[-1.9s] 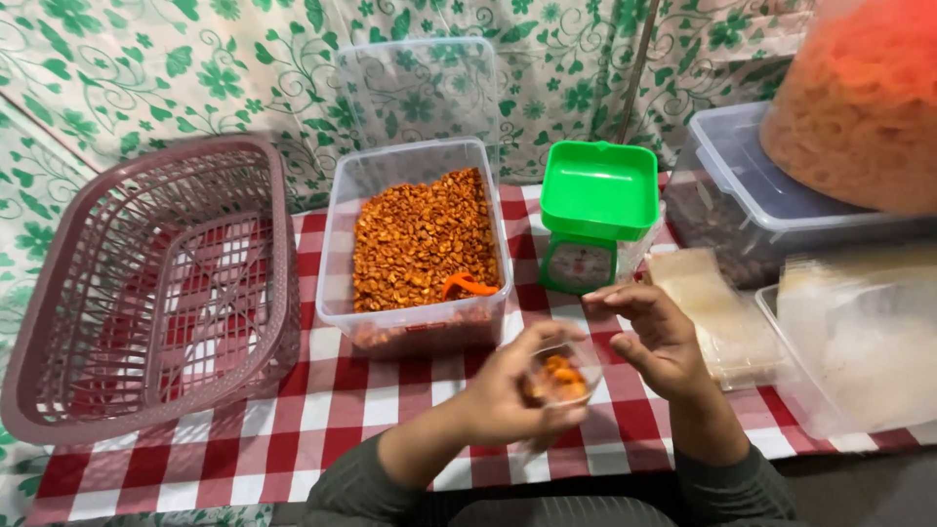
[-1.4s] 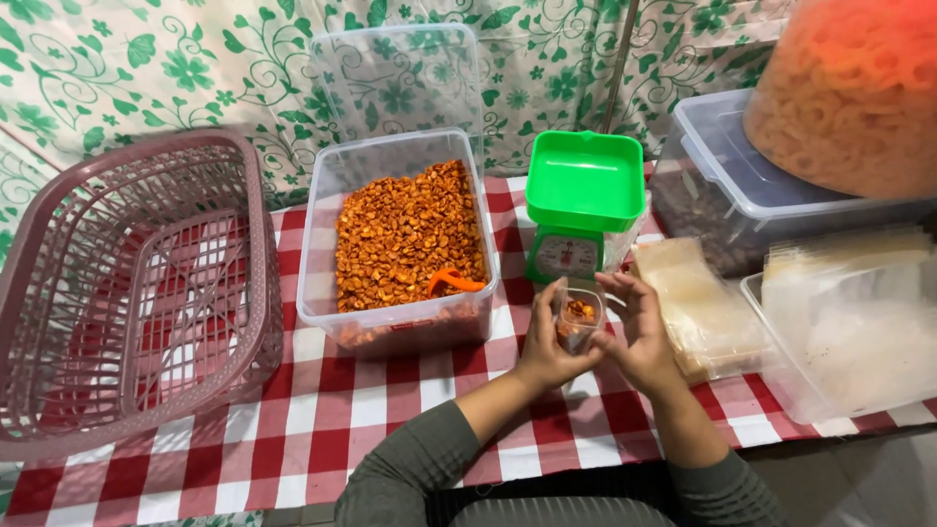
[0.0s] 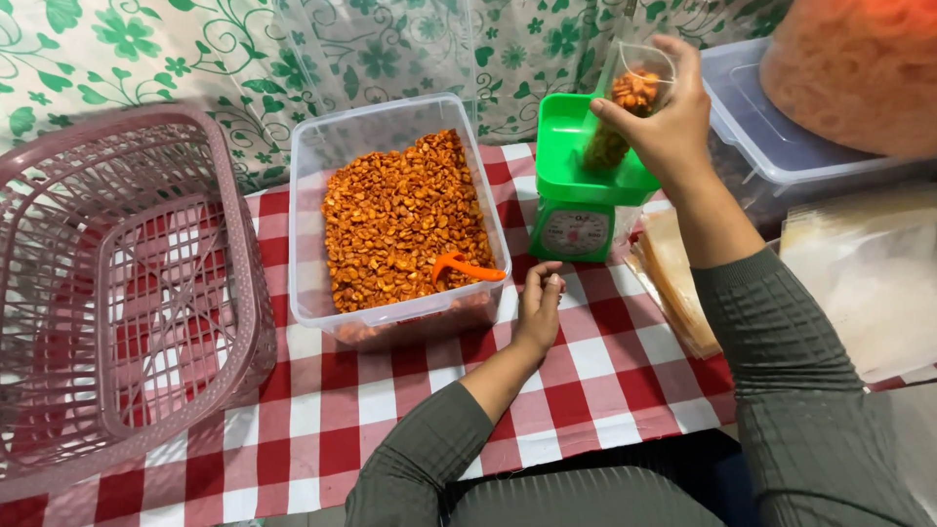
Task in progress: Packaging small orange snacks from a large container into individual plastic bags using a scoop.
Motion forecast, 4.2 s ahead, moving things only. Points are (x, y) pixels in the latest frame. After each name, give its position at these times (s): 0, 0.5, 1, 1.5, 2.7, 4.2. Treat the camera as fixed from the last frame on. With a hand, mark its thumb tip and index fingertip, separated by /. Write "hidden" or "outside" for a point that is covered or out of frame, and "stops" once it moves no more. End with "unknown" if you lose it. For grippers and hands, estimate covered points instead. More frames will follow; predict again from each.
clear plastic bag of orange snacks: (622, 111) (621, 113) (626, 110) (692, 137) (562, 341) (480, 388)
orange plastic scoop: (464, 268) (464, 268) (464, 268) (464, 268) (464, 268) (440, 263)
left hand: (553, 278)/(558, 266) (553, 277)/(556, 265) (625, 351)/(633, 329) (605, 444)/(610, 388) (538, 397)/(518, 345) (507, 407)/(469, 348)
right hand: (595, 104)/(652, 44) (615, 128)/(703, 53) (597, 110)/(682, 32) (671, 145)/(730, 62) (553, 372)/(560, 318) (455, 257)/(447, 248)

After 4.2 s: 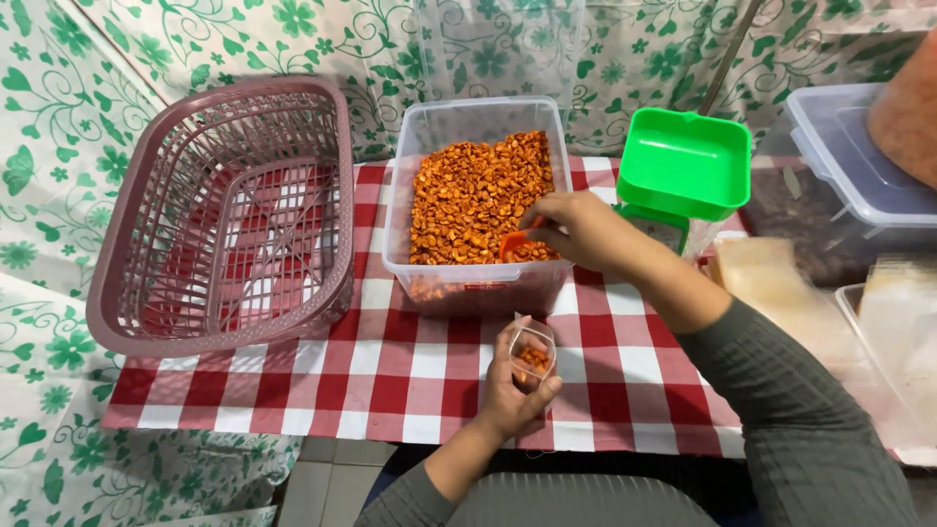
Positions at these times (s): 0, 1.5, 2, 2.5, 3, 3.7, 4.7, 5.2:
clear plastic bag of orange snacks: (531, 359) (471, 157) (472, 163) (449, 181) (438, 154) (428, 153) (713, 114) (727, 118)
orange plastic scoop: (515, 243) (549, 194) (570, 70) (476, 89) (506, 174) (522, 218) hidden hidden
left hand: (555, 378)/(528, 321) (504, 171)/(457, 124) (497, 174)/(459, 127) (497, 174)/(467, 139) (459, 142)/(430, 114) (454, 132)/(421, 105) (755, 99)/(713, 65) (778, 139)/(714, 74)
right hand: (531, 237)/(526, 228) (553, 148)/(549, 143) outside (447, 133)/(424, 122) (522, 171)/(500, 164) (512, 228)/(511, 222) (527, 244)/(531, 231) (522, 242)/(523, 230)

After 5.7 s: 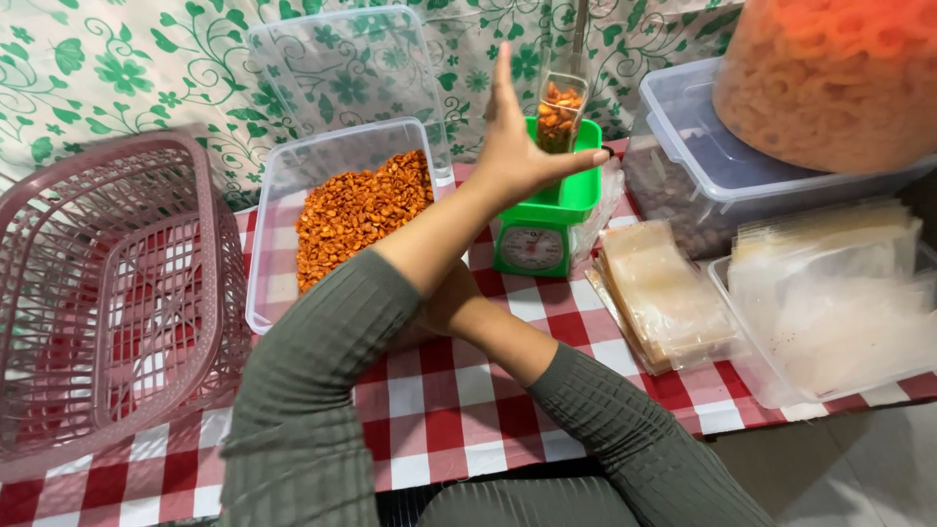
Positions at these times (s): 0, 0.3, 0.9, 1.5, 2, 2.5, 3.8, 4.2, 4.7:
clear plastic bag of orange snacks: (558, 120) (558, 120) (558, 120) (558, 120) (558, 120) (551, 137) (496, 336) (508, 333) (503, 342)
left hand: (602, 157)/(501, 44) (508, 317)/(458, 244) (486, 401)/(488, 396) (475, 377)/(486, 372) (475, 377)/(483, 373) (473, 378)/(479, 374) (489, 357)/(477, 311) (503, 347)/(497, 310) (494, 343)/(493, 335)
right hand: (383, 279)/(381, 265) (388, 281)/(385, 267) (378, 279)/(391, 273) (388, 274)/(394, 261) (394, 271)/(403, 241) (524, 140)/(591, 70) (490, 365)/(493, 293) (499, 348)/(500, 307) (507, 339)/(512, 338)

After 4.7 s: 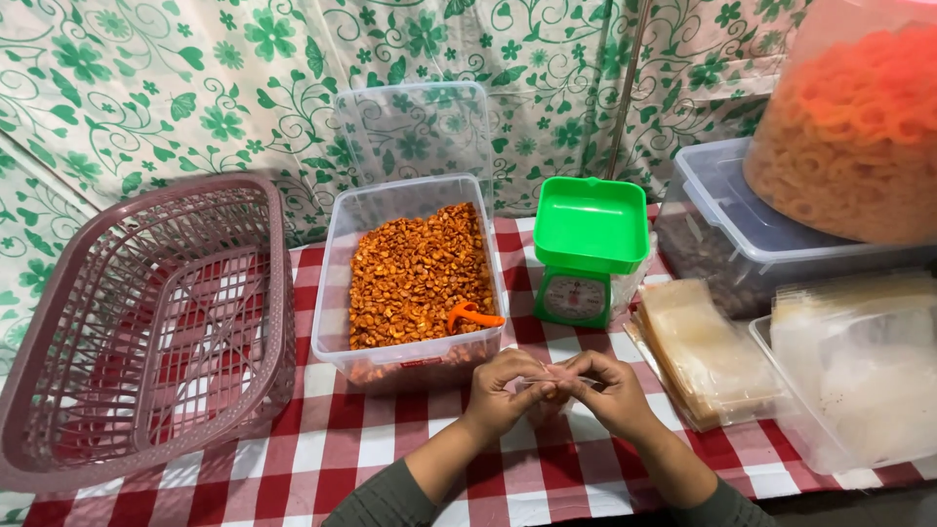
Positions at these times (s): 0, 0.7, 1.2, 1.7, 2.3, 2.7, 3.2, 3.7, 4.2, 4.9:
left hand: (551, 386)/(549, 379) (543, 376)/(541, 378) (551, 381)/(550, 380) (547, 381)/(545, 382) (544, 407)/(545, 399) (537, 393)/(537, 384) (537, 387)/(537, 386) stops
right hand: (561, 384)/(564, 384) (568, 378)/(561, 364) (574, 379)/(568, 380) (578, 386)/(564, 374) (553, 411)/(552, 400) (552, 392)/(555, 387) (545, 393)/(548, 388) (547, 390)/(546, 380) (545, 390)/(549, 386) (543, 387)/(542, 378)

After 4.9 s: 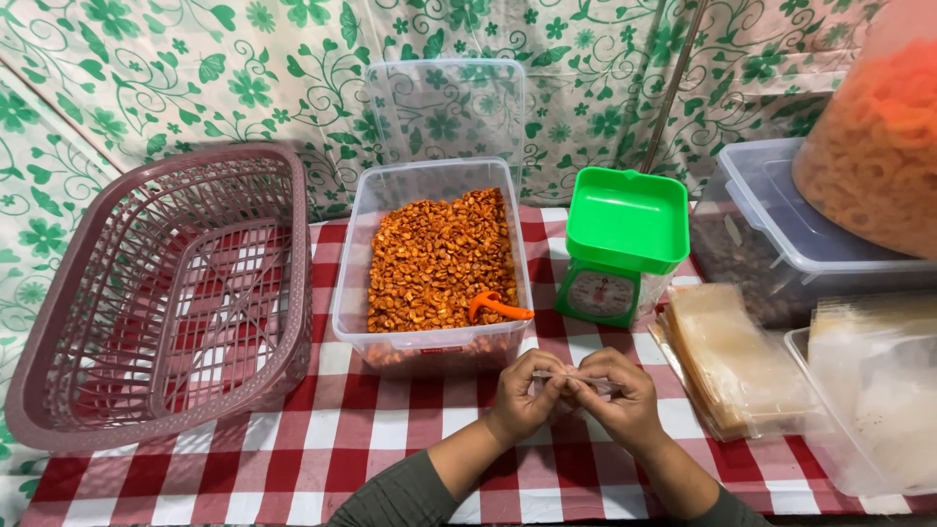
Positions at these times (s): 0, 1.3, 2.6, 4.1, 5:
clear plastic bag of orange snacks: (567, 386) (566, 394) (557, 421) (294, 212) (295, 218)
left hand: (561, 379)/(563, 376) (551, 376)/(550, 373) (543, 390)/(542, 386) (359, 406)/(362, 410) (354, 405)/(359, 411)
right hand: (571, 385)/(570, 376) (582, 385)/(585, 379) (590, 392)/(589, 391) (298, 186)/(306, 178) (289, 194)/(315, 201)

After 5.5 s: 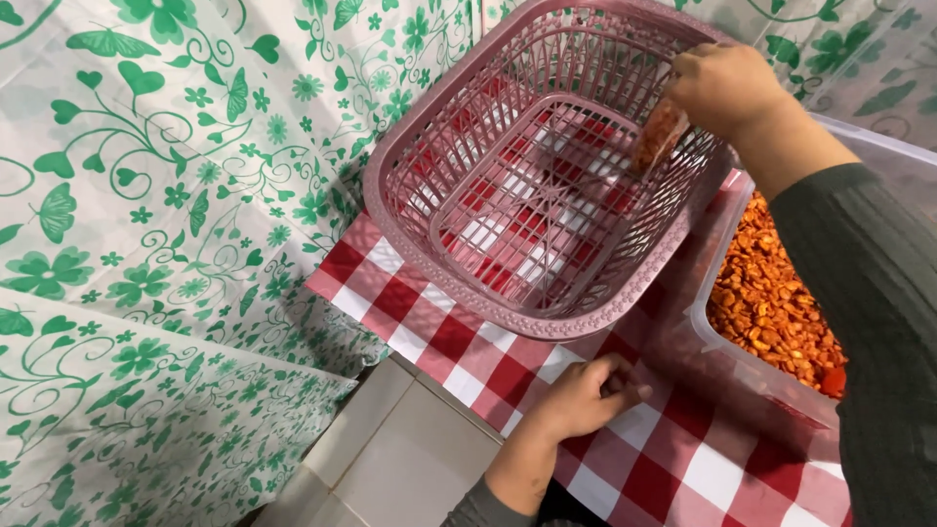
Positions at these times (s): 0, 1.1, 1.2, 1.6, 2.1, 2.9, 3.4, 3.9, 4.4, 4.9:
clear plastic bag of orange snacks: (660, 133) (680, 125) stops
mauve plastic basket: (549, 168) (554, 159) (537, 172) (574, 200) (547, 174) stops
left hand: (648, 390)/(632, 386) (632, 383)/(637, 370) (628, 385)/(624, 380) (624, 393)/(605, 395) (694, 459)/(691, 444) outside outside outside outside outside
right hand: (692, 94)/(680, 94) (633, 315)/(618, 296) (624, 309)/(621, 311) (682, 402)/(663, 365) outside outside outside outside outside outside

